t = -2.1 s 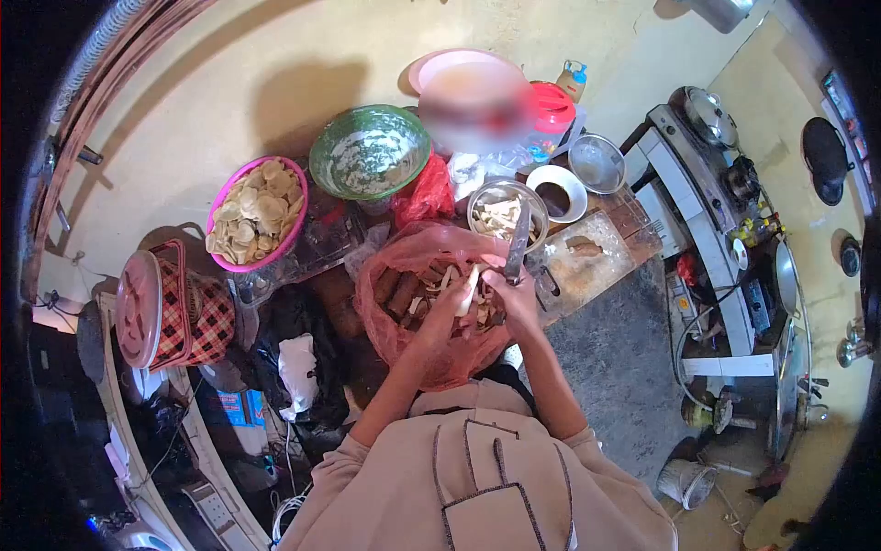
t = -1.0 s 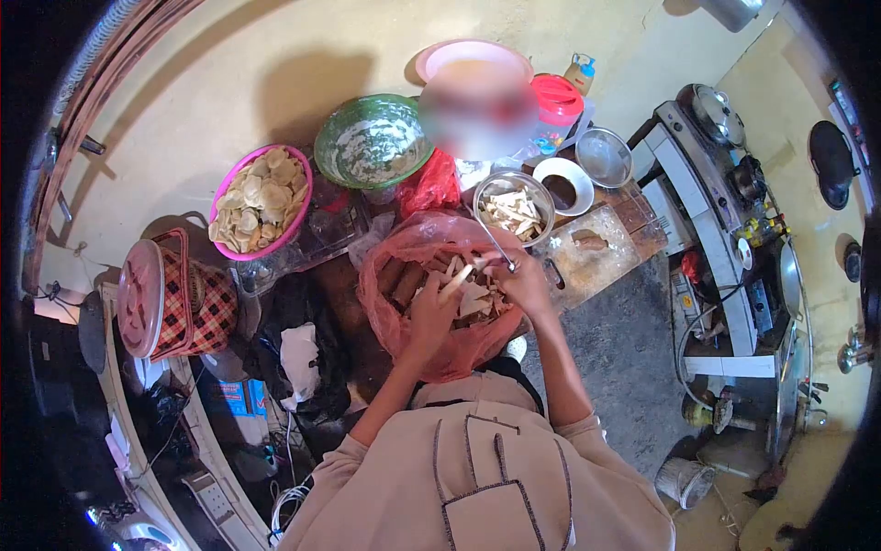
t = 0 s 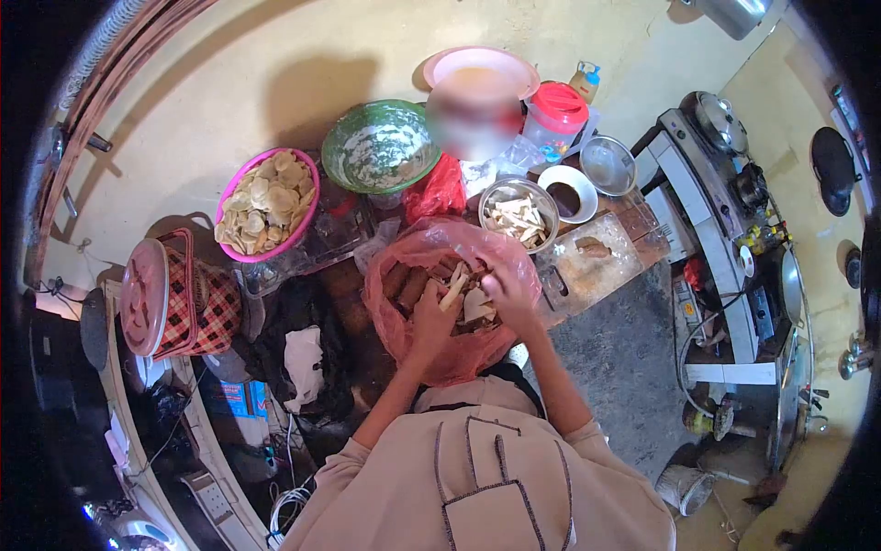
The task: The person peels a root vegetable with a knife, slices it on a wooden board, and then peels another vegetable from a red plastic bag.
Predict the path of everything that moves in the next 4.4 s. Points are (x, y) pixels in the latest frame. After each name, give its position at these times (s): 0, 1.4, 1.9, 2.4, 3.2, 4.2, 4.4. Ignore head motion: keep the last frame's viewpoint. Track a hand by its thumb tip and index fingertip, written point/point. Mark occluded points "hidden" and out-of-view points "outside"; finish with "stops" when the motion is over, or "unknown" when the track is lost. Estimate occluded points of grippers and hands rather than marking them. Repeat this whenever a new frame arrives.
kitchen knife: (475, 264) (466, 273) (455, 282) (459, 273) (473, 270) stops
left hand: (459, 298)/(444, 293) (444, 296)/(447, 297) (456, 300)/(452, 293) (457, 300)/(453, 288) (455, 297)/(455, 280) (467, 294)/(460, 279) (456, 288)/(461, 293)
right hand: (481, 279)/(484, 253) (482, 288)/(482, 263) (474, 300)/(475, 268) (477, 294)/(478, 271) (487, 286)/(486, 307) stops

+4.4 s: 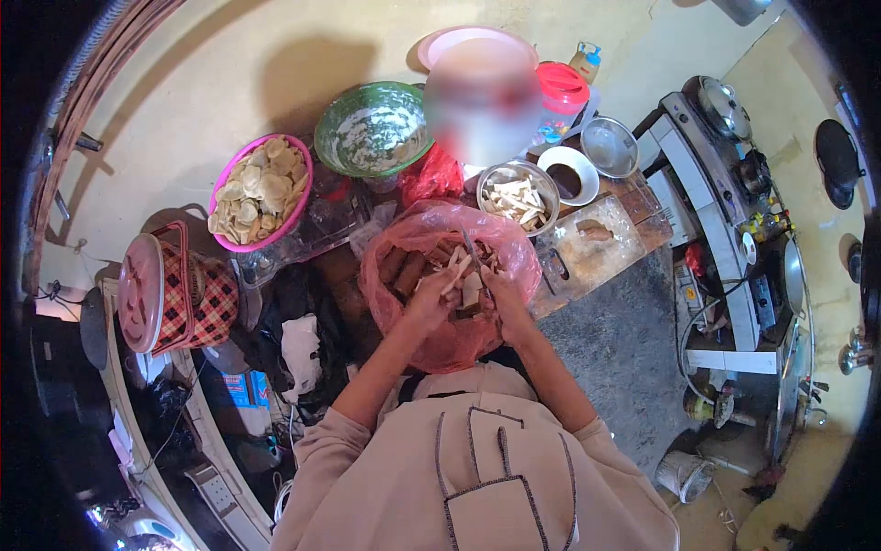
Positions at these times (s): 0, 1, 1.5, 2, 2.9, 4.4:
kitchen knife: (474, 255) (588, 242) (596, 217) (616, 226) (495, 249) (605, 278)
small peeled white cassava piece: (458, 271) (526, 263) (574, 239) stops
brown-skinned cassava chunk: (593, 230) (593, 230) (593, 230) (593, 230) (460, 266) (572, 261)
left hand: (454, 273)/(459, 277) (524, 279)/(526, 253) (574, 248)/(577, 228) (574, 242)/(574, 223) (449, 261)/(454, 253) (577, 271)/(577, 256)
right hand: (487, 270)/(482, 287) (570, 261)/(569, 265) (601, 240)/(607, 225) (608, 240)/(618, 230) (504, 272)/(500, 260) (601, 297)/(612, 294)

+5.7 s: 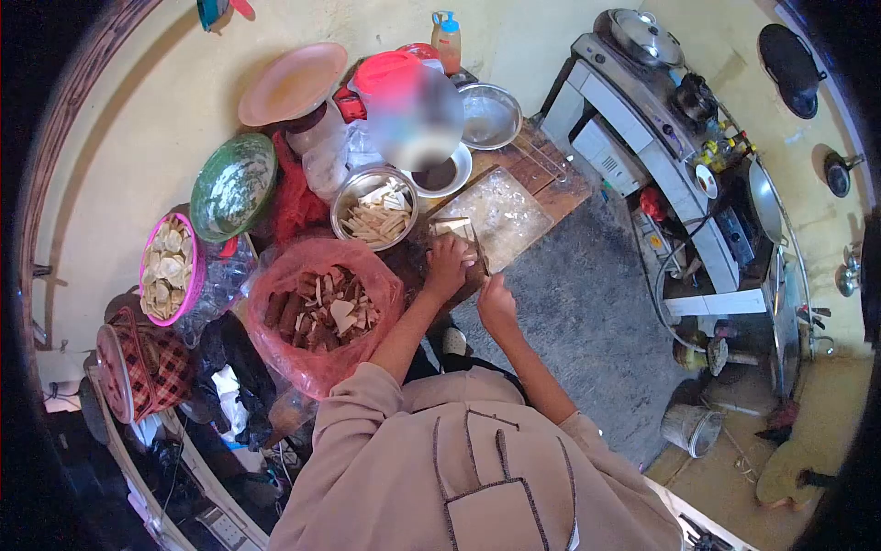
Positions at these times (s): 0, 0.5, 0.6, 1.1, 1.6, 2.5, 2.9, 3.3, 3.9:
kitchen knife: (480, 253) (477, 247) (478, 247) (476, 243) (481, 255) (474, 238) stops
small peeled white cassava piece: (453, 225) (453, 225) (453, 225) (453, 225) (463, 227) (470, 208) stops
brown-skinned cassava chunk: (464, 256) (464, 252) (465, 252) (464, 249) (464, 259) (464, 251) (462, 247) (460, 245) (455, 240)
left hand: (469, 264)/(465, 247) (471, 261)/(464, 247) (471, 257)/(464, 244) (470, 258)/(464, 248) (458, 232)/(456, 221) (469, 262)/(461, 244) (467, 257)/(457, 243) (467, 254)/(456, 242) (454, 238)/(451, 230)
right hand: (485, 280)/(495, 284) (483, 267)/(491, 276) (481, 269)/(489, 277) (480, 265)/(489, 269) (482, 282)/(489, 287) (487, 256)/(491, 253) (487, 261)/(492, 271) (485, 261)/(491, 270) (488, 259)/(488, 255)

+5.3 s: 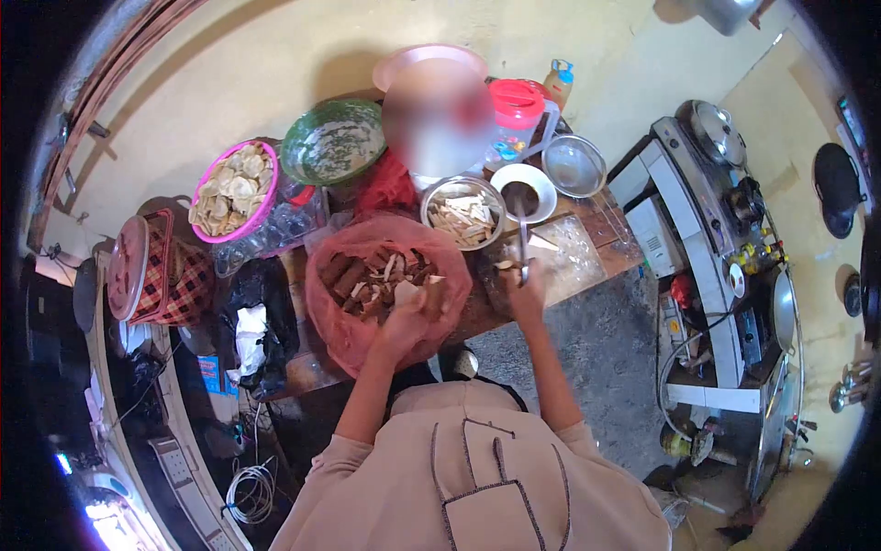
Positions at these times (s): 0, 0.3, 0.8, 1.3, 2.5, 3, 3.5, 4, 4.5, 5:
kitchen knife: (523, 244) (427, 258) (392, 279) (386, 269) (370, 268) (372, 264) (375, 267) (394, 271) (389, 271) (379, 261)
brown-skinned cassava chunk: (431, 298) (371, 292) (374, 281) (370, 272) (363, 274) (368, 277) stops
left hand: (422, 290)/(448, 283) (359, 292)/(375, 274) (365, 266)/(388, 262) (370, 265)/(390, 259) (383, 277)/(377, 260) (384, 271)/(385, 268) (389, 277)/(376, 267) (379, 272)/(381, 264) (355, 267)/(372, 258) (362, 270)/(371, 259)
right hand: (506, 272)/(521, 269) (423, 272)/(437, 249) (404, 309)/(409, 287) (390, 299)/(404, 281) (378, 307)/(399, 284) (381, 305)/(394, 284) (386, 306)/(397, 283) (399, 302)/(398, 289) (399, 296)/(388, 313) (392, 289)/(381, 287)

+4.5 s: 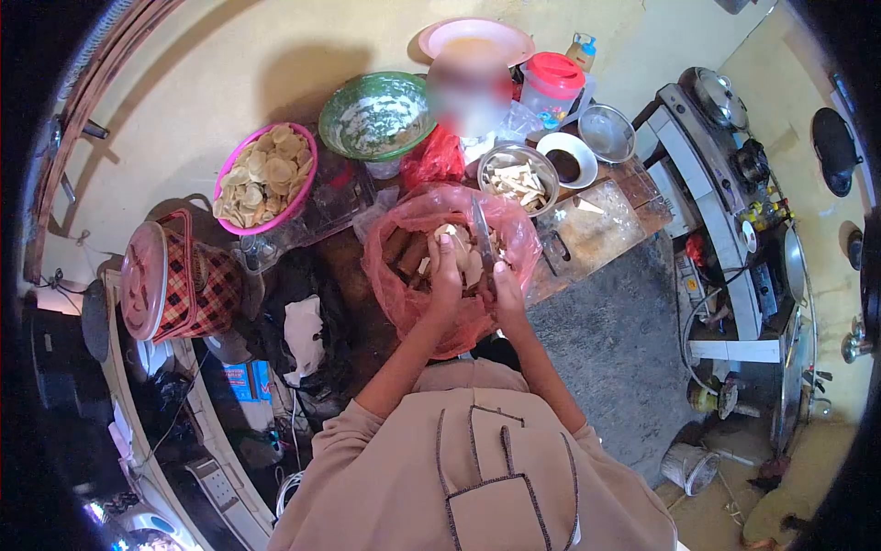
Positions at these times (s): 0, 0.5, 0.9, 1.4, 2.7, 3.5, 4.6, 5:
kitchen knife: (483, 238) (463, 230) (463, 232) (465, 236) (464, 237) (461, 261) stops
left hand: (438, 238)/(450, 228) (449, 240)/(451, 229) (453, 240)/(450, 231) (456, 241)/(456, 229) (439, 232)/(456, 226) (461, 234)/(461, 233) (455, 227)/(456, 228) (451, 225)/(456, 229)
right hand: (498, 262)/(485, 282) (482, 257)/(465, 257) (480, 255)/(466, 252) (481, 257)/(472, 262) (482, 261)/(470, 253) (470, 262)/(463, 249) (471, 271)/(470, 267) (472, 265)/(458, 268)

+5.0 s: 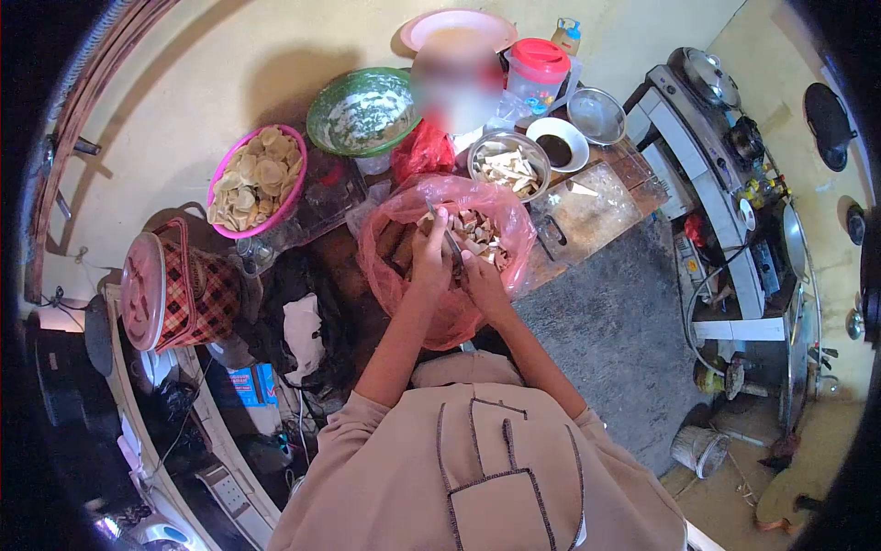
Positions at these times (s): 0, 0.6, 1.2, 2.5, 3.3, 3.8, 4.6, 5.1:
kitchen knife: (453, 248) (453, 241) (456, 242) (463, 248) (455, 251) (460, 240) stops
right hand: (465, 253)/(452, 257) (468, 262)/(461, 253) (470, 259)/(460, 274) (468, 265)/(468, 261) (466, 266)/(469, 267) (479, 256)/(464, 274) (481, 251)/(467, 270) (470, 255)/(461, 253)

